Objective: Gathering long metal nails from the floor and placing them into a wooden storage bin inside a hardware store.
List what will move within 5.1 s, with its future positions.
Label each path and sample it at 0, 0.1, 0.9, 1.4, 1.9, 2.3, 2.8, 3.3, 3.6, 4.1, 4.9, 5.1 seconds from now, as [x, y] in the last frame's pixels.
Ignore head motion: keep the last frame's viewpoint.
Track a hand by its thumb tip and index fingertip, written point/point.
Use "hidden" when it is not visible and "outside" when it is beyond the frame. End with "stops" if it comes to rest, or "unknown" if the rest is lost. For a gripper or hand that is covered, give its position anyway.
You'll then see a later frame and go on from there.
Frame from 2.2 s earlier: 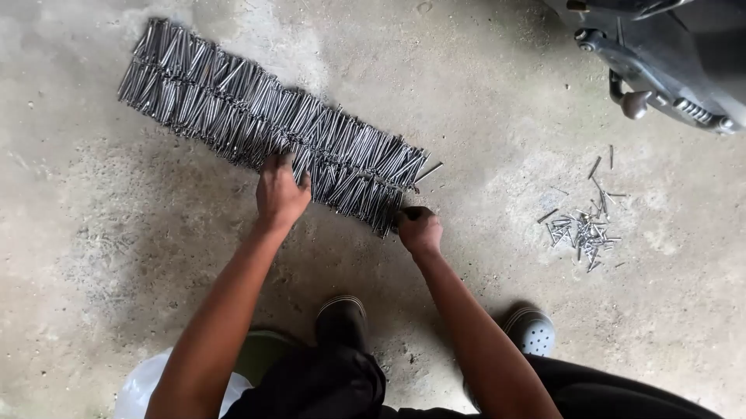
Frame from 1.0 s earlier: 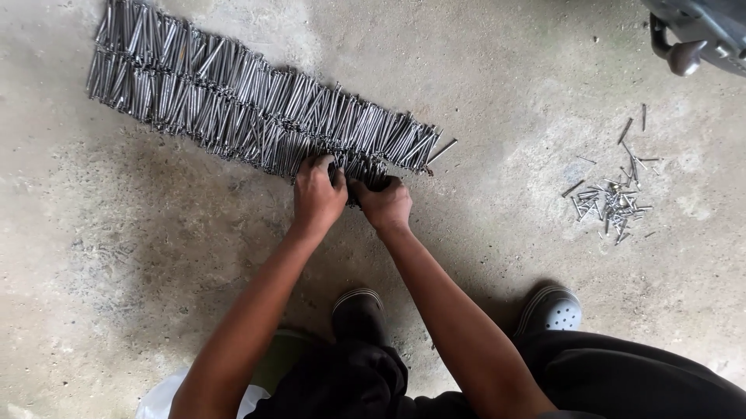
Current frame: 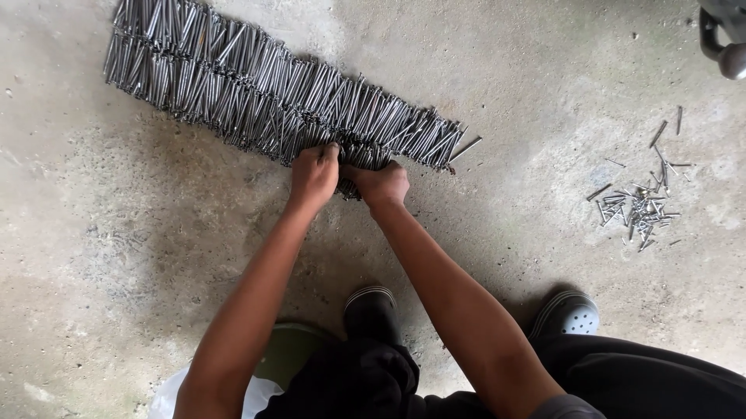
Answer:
bundle of long metal nails: [360, 170] [361, 169] [353, 163] [348, 160] [343, 161] [346, 161] [345, 159] [345, 160] [342, 161] [338, 160] [333, 170] [333, 174]
left hand: [331, 149]/[341, 172] [333, 149]/[341, 173] [320, 149]/[287, 124] [324, 152]/[299, 126] [297, 149]/[303, 130] [321, 151]/[300, 125] [325, 149]/[303, 127] [324, 146]/[305, 138] [324, 147]/[307, 145] [318, 140]/[300, 140] [319, 141]/[313, 150] [318, 138]/[311, 148]
right hand: [336, 174]/[374, 175] [338, 175]/[372, 175] [337, 171]/[367, 172] [330, 166]/[364, 167] [328, 168]/[361, 169] [334, 169]/[365, 170] [327, 168]/[356, 170] [326, 165]/[352, 166] [325, 163]/[347, 163] [325, 164]/[346, 159] [326, 183]/[333, 167] [324, 187]/[331, 170]

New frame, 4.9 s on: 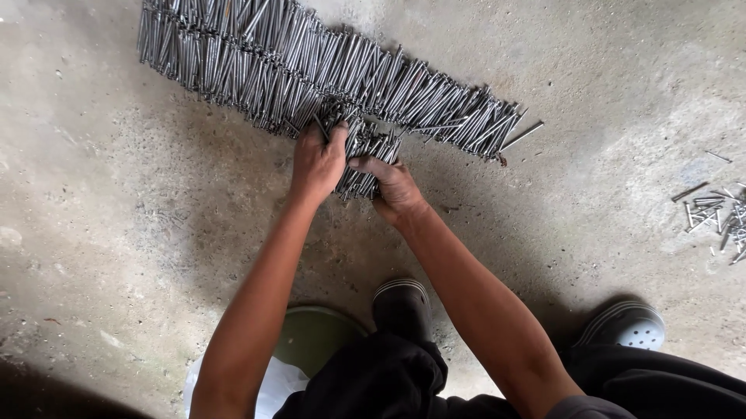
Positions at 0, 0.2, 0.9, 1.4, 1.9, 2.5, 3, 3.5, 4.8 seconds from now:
bundle of long metal nails: [362, 157] [362, 162] [370, 164] [414, 190] hidden hidden hidden hidden hidden
left hand: [347, 127]/[342, 135] [345, 126]/[340, 134] [353, 113]/[342, 127] [406, 134]/[383, 149] unknown
right hand: [355, 171]/[363, 152] [353, 176]/[361, 157] [352, 182]/[359, 150] [385, 206]/[399, 157] unknown

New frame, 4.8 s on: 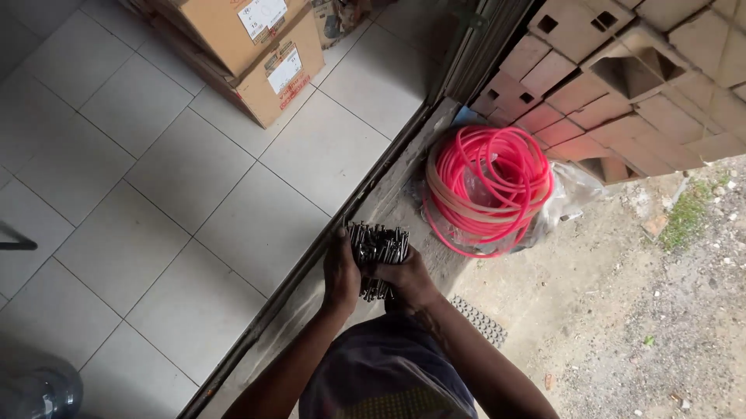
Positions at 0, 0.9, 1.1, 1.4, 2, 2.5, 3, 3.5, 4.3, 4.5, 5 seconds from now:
bundle of long metal nails: [378, 258] outside outside outside outside outside outside outside outside outside outside
left hand: [352, 247]/[348, 230] outside outside outside outside outside outside outside outside outside outside
right hand: [353, 274]/[364, 247] outside outside outside outside outside outside outside outside outside outside

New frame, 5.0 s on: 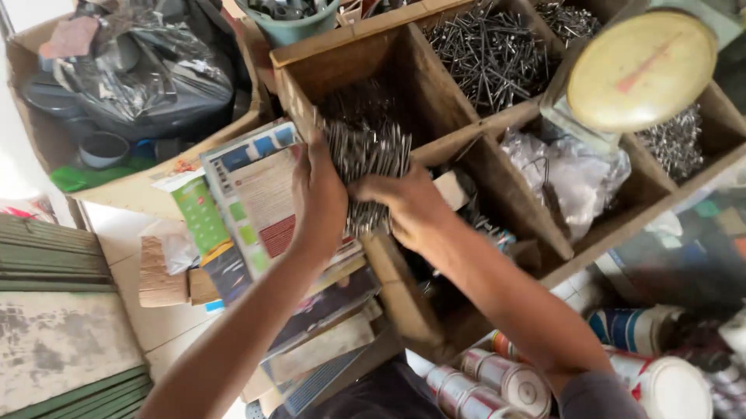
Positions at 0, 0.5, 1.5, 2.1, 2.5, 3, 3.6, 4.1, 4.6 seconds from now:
bundle of long metal nails: [367, 172] [387, 87] [395, 125] [394, 134] [393, 132] [393, 123] [400, 132] stops
left hand: [326, 123]/[335, 131] [348, 48]/[346, 78] [368, 109]/[378, 132] [372, 130]/[380, 141] [369, 133]/[377, 141] [374, 127]/[382, 135] [372, 129]/[376, 139] stops
right hand: [351, 203]/[360, 174] [378, 80]/[385, 84] [388, 126]/[391, 123] [405, 126]/[408, 128] [413, 118]/[413, 120] [408, 107]/[405, 110] [427, 170]/[437, 170] [413, 177]/[423, 177] [408, 183]/[415, 179]

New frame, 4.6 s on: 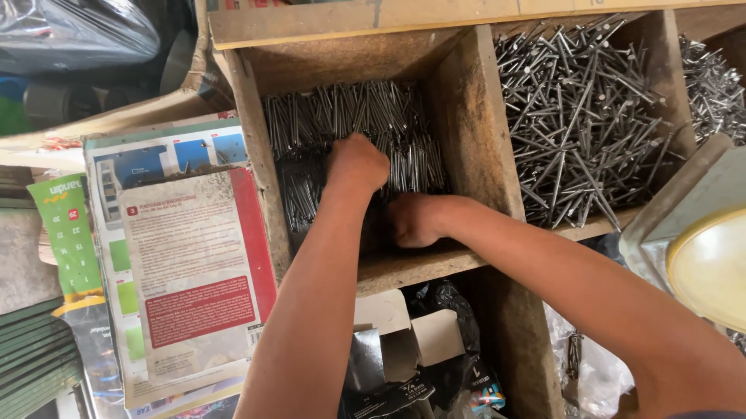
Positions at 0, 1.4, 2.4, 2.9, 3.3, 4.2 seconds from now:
bundle of long metal nails: [408, 170] [403, 171] [397, 173] [397, 173] [383, 183] hidden
left hand: [370, 159]/[372, 174] [356, 142]/[363, 159] [363, 158]/[362, 162] [364, 161]/[365, 168] [348, 142]/[349, 131] outside
right hand: [397, 244]/[409, 235] [385, 247]/[399, 237] [427, 171]/[432, 146] [426, 176]/[434, 170] [432, 182]/[439, 170] [282, 224]/[314, 176]

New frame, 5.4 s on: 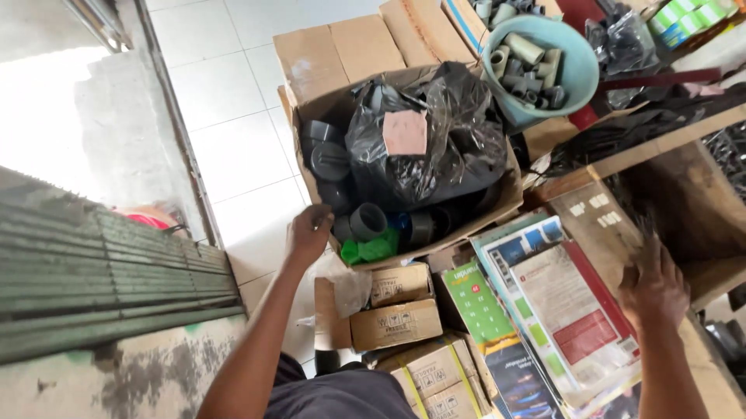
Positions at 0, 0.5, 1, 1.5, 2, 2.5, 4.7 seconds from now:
left hand: [329, 217]/[330, 209] [316, 116]/[316, 100] [298, 115]/[311, 116] [85, 13]/[94, 23] outside outside unknown
right hand: [631, 267]/[655, 235] [620, 249]/[623, 247] [301, 45]/[315, 33] outside outside outside outside

